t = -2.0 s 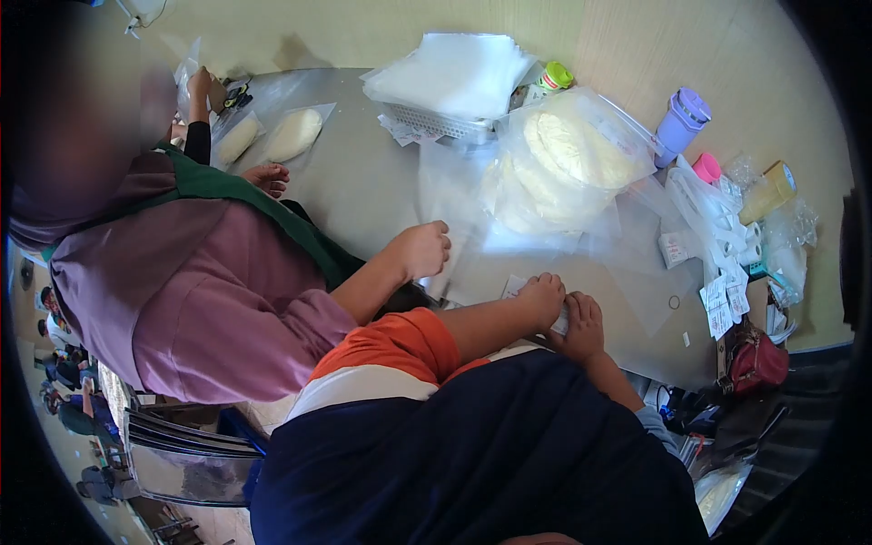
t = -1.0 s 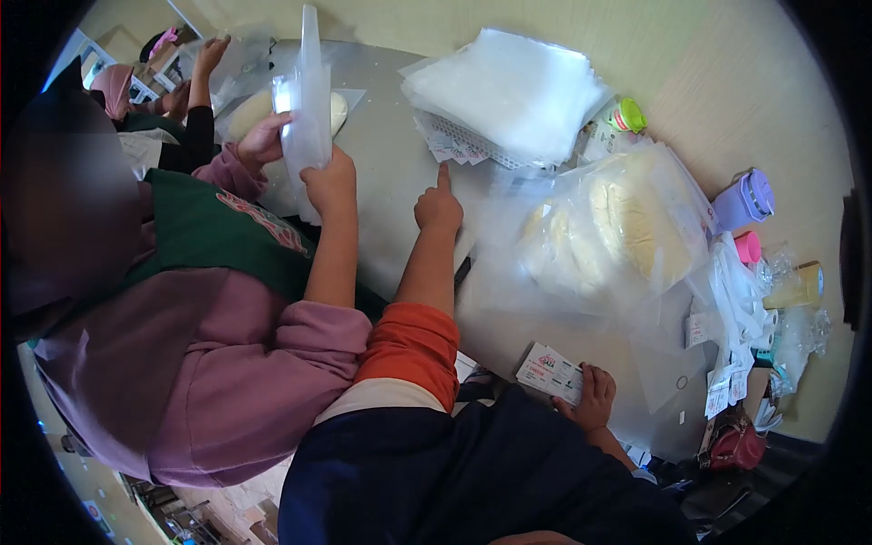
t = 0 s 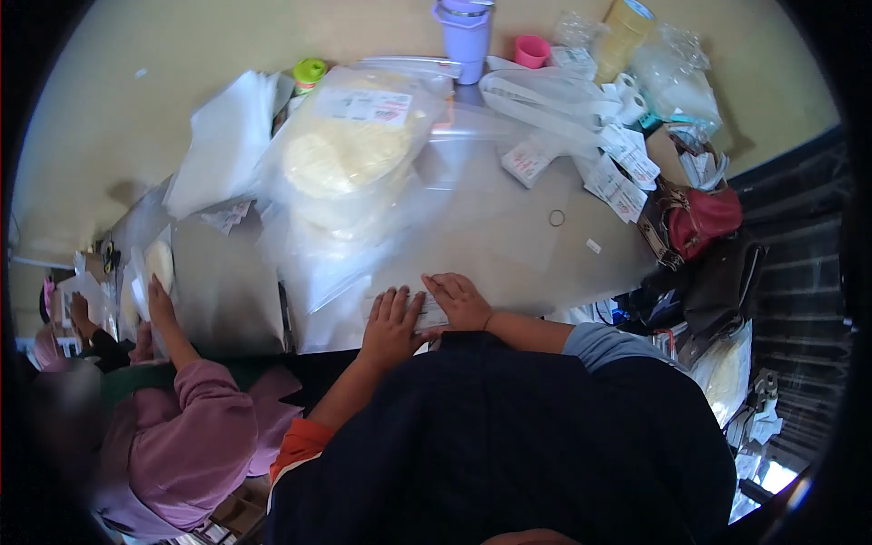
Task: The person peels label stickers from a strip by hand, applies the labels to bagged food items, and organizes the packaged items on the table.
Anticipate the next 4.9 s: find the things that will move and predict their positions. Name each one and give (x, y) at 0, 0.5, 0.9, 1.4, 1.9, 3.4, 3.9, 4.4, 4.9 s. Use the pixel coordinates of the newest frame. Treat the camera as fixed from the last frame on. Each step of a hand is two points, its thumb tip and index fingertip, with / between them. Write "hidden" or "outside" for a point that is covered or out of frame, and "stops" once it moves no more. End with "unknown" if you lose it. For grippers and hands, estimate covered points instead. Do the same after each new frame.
long white sticker strip: (542, 101) (542, 101) (542, 101) (530, 94) (532, 115) (442, 286) (436, 295) (423, 276) (431, 267)
left hand: (431, 332)/(422, 294) (435, 327)/(423, 294) (433, 326)/(422, 294) (432, 327)/(421, 295) (420, 332)/(412, 300) (407, 333)/(406, 324) (405, 349)/(394, 341) (410, 355)/(398, 341) (422, 356)/(407, 335)
right hand: (427, 329)/(426, 277) (600, 190)/(616, 169) (548, 105)/(547, 98) (550, 96)/(544, 86) (551, 158)/(557, 157) (425, 323)/(444, 317) (423, 314)/(430, 320) (435, 320)/(435, 332) (445, 324)/(451, 338)

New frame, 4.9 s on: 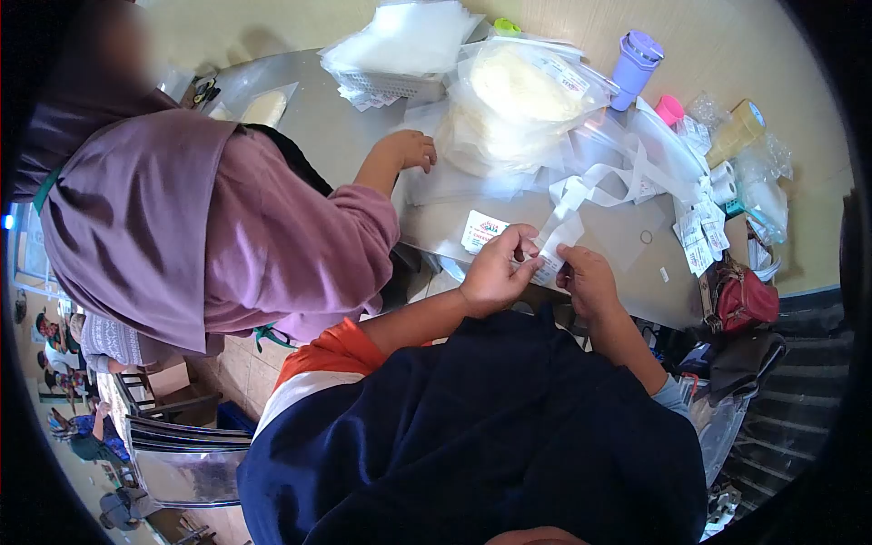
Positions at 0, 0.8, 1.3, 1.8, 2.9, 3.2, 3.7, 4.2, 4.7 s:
long white sticker strip: (579, 191) (567, 196) (574, 193) (577, 209) (614, 241) (613, 252) (624, 260) stops
printed white label card: (488, 234) (488, 234) (488, 234) (488, 234) (488, 234) (488, 234) (488, 234) (506, 238) (472, 184)
left hand: (535, 261)/(534, 235) (540, 252)/(536, 233) (526, 253)/(540, 226) (551, 250)/(552, 251) (510, 239)/(503, 238) (505, 250)/(499, 247) (501, 247)/(480, 220) (487, 233)/(482, 221) (441, 190)/(444, 185)
right hand: (564, 244)/(561, 260) (548, 266)/(544, 273) (570, 276)/(565, 269) (587, 250)/(591, 251) (539, 260)/(546, 267) (531, 269)/(539, 273) (531, 269)/(538, 271) (535, 272)/(541, 270) (530, 276)/(531, 267)

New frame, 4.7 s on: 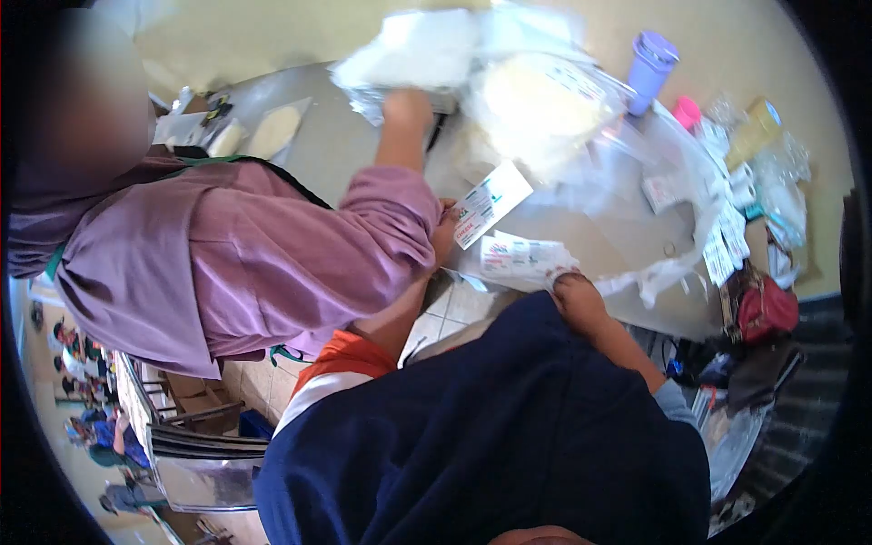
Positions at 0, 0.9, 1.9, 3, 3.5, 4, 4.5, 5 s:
long white sticker strip: (643, 282) (631, 263) (635, 264) (645, 267) (633, 266) (616, 260) (617, 247) (591, 242)
printed white label card: (489, 203) (412, 197) (395, 179) hidden hidden (332, 168) stops
left hand: (458, 210)/(461, 205) (445, 154)/(446, 155) (386, 198)/(386, 197) (371, 142)/(375, 143) (421, 215)/(426, 216) (561, 298)/(569, 286) (518, 258)/(515, 258) (526, 268)/(513, 263)
right hand: (550, 295)/(551, 286) (550, 289)/(558, 289) (557, 284)/(562, 281) (594, 274)/(588, 276) (581, 280)/(575, 282) (581, 278)/(574, 295) (564, 290)/(566, 294) (546, 297)/(547, 294)

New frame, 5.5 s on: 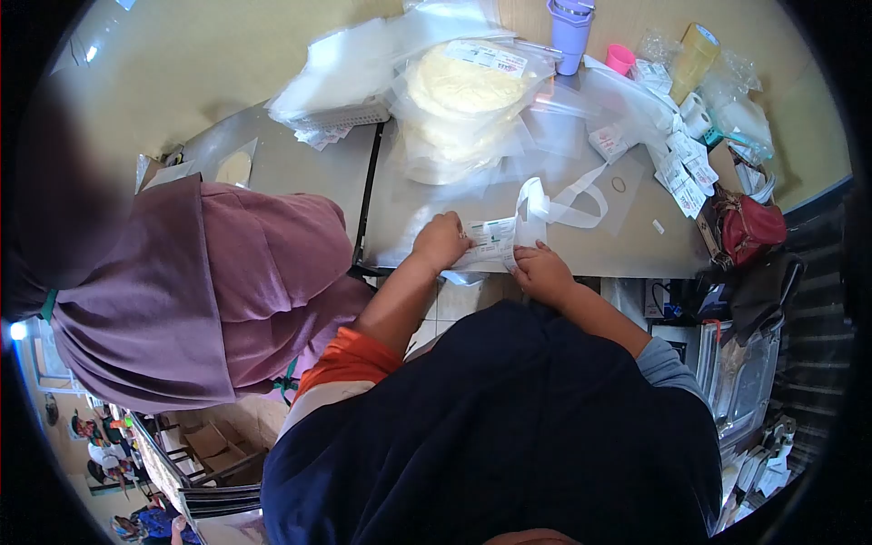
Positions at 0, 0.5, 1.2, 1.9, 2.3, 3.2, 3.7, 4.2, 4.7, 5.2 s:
long white sticker strip: (540, 202) (542, 202) (537, 204) (541, 199) (543, 198) (572, 201) (584, 191) (580, 184) stops
printed white label card: (488, 240) (479, 236) (464, 206) (346, 192) (368, 190) (351, 191) (365, 191) (370, 189) (358, 184) (345, 178)
left hand: (471, 251)/(456, 230) (456, 238)/(445, 232) (440, 218)/(437, 218) (350, 215)/(351, 218) (368, 215)/(364, 216) (362, 218)/(358, 217) (362, 218)/(358, 218) (363, 218)/(360, 218) (344, 74)/(341, 67) (425, 75)/(418, 79)
right hand: (514, 269)/(515, 266) (514, 266)/(515, 262) (506, 270)/(508, 263) (502, 259)/(510, 259) (501, 258)/(511, 258) (507, 254)/(521, 250) (513, 249)/(525, 247) stops

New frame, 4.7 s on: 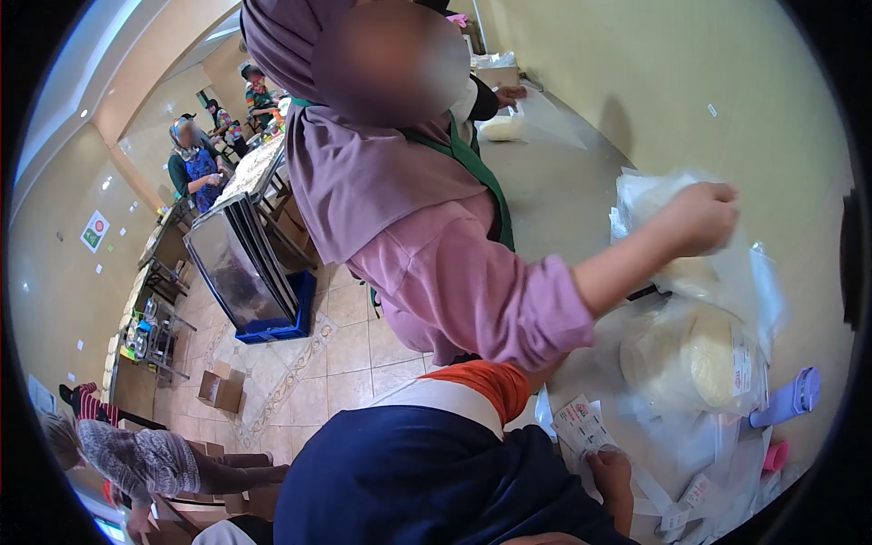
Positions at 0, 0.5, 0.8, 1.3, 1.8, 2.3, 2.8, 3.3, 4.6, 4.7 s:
long white sticker strip: (654, 493) (656, 489) (656, 489) (656, 487) (655, 487) (631, 475) (626, 471) (657, 475) (652, 468) (654, 466)
printed white label card: (599, 302) (599, 290) (589, 291) (470, 162) stops
left hand: (687, 259)/(690, 248) (710, 320)/(704, 314) (608, 322)/(608, 315) (579, 316)/(572, 312) (581, 321)/(572, 314) (582, 333)/(577, 326) (555, 452)/(595, 435) (568, 444)/(597, 438) (576, 432)/(602, 437) (576, 431)/(601, 436)
right hand: (589, 456)/(592, 464) (588, 458)/(591, 468) (588, 459)/(591, 470) (588, 458)/(590, 469) (587, 459)/(590, 469) (584, 458)/(590, 469) (583, 456)/(587, 463) (599, 478)/(599, 475) stops

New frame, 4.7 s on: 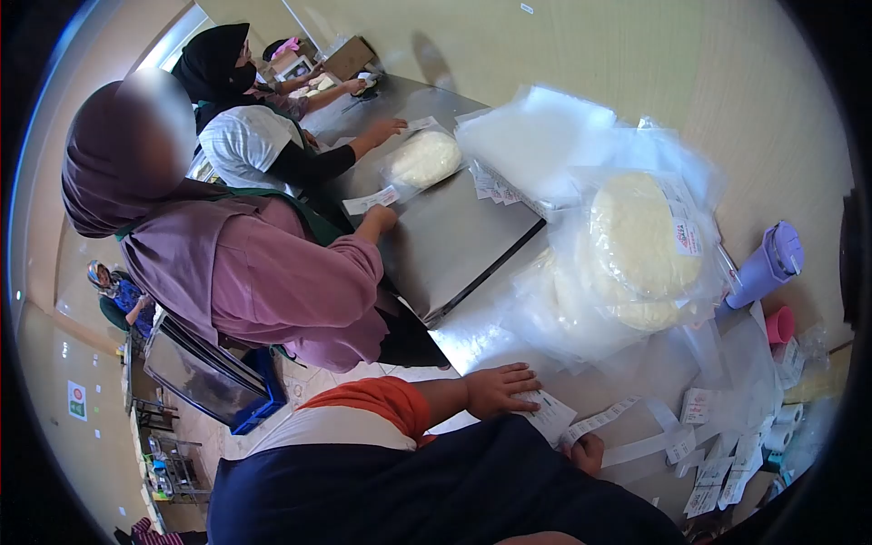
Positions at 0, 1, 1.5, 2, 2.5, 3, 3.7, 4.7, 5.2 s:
long white sticker strip: (624, 407) (633, 409) (640, 420) (619, 428) (617, 433) (620, 438) (637, 437) (643, 438) (632, 438)
left hand: (511, 408)/(539, 405) (502, 423)/(513, 407) stops
right hand: (564, 449)/(571, 442) (594, 433)/(603, 422) (585, 440)/(595, 431) (564, 448)/(572, 442) (563, 449)/(570, 446) (572, 445)/(580, 440) (566, 450)/(573, 445) (570, 442)/(576, 433) (567, 450)/(571, 447)

